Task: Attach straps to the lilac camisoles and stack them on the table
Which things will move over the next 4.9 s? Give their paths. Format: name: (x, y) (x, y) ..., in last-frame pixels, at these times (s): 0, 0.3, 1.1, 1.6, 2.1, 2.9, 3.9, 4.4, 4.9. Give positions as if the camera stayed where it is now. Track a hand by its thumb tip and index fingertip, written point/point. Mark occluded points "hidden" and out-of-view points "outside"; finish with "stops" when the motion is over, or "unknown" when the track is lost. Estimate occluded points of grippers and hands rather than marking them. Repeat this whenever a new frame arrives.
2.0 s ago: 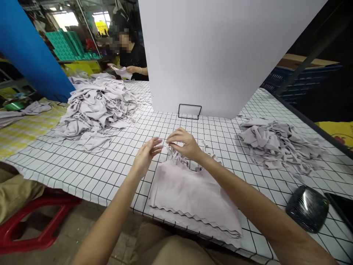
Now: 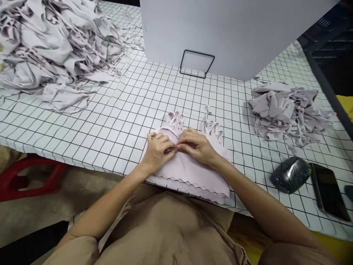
lilac camisole: (188, 161) (187, 162) (189, 160) (186, 159) (186, 159) (199, 167) (205, 175) (199, 167) (194, 162)
left hand: (176, 147)/(174, 151) (176, 147)/(174, 150) (175, 145)/(173, 147) (180, 162)/(181, 139) (189, 145)/(197, 127) (217, 144)/(228, 150) (211, 139)/(213, 149) (229, 162)/(219, 160) (208, 155)/(207, 148)
right hand: (177, 145)/(177, 148) (178, 145)/(177, 149) (169, 108)/(178, 121) (183, 154)/(186, 129) (207, 107)/(213, 110) (249, 171)/(239, 169) (240, 177)/(229, 176) (234, 154)/(229, 149) (223, 148)/(221, 148)

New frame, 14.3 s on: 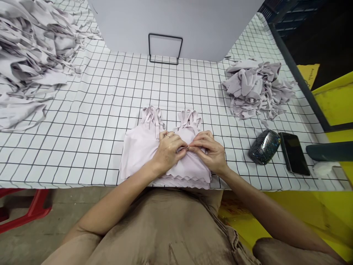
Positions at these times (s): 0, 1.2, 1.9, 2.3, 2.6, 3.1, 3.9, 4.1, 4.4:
left hand: (186, 147)/(185, 149) (186, 149)/(188, 154) (187, 149)/(188, 154) (188, 150)/(189, 154) (190, 147)/(192, 146) (189, 147)/(188, 150) (162, 165)/(166, 146) (167, 163)/(169, 143) (158, 159)/(152, 134)
right hand: (189, 146)/(188, 148) (195, 155)/(187, 157) (196, 153)/(188, 155) (198, 151)/(189, 153) (196, 145)/(194, 149) (191, 144)/(192, 148) (202, 155)/(209, 163) (192, 161)/(192, 146) (181, 173)/(192, 149)

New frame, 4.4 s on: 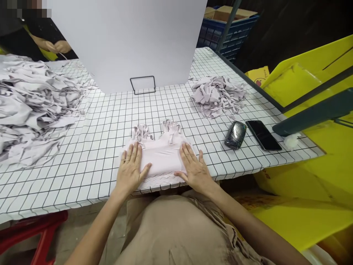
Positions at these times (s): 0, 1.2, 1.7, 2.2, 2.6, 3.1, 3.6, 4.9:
lilac camisole: hidden hidden hidden (211, 75) (208, 53) (154, 86) (142, 99) (60, 47)
left hand: (151, 164)/(143, 145) (147, 164)/(142, 147) (134, 168)/(133, 152) (128, 151)/(128, 137) (168, 63)/(157, 48) (54, 25)/(97, 69) (63, 85)/(92, 91) unknown
right hand: (172, 172)/(177, 150) (127, 134)/(134, 133) (145, 121)/(149, 114) (219, 49)/(217, 59) outside/(204, 5) (179, 36)/(182, 55) (172, 16)/(165, 37) unknown

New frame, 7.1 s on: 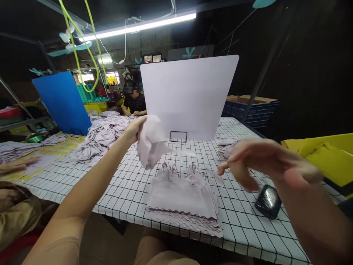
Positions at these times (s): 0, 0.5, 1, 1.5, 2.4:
lilac camisole: (151, 141) (180, 149) (184, 134) (181, 134) (182, 176)
left hand: (148, 116)/(149, 117) (175, 112)/(168, 118) (161, 117)/(155, 122) (151, 117)/(144, 125) (157, 175)/(160, 175)
right hand: (295, 184)/(235, 162) (179, 137)/(174, 134) (213, 121)/(214, 126) (224, 112)/(222, 121) (209, 181)/(206, 183)

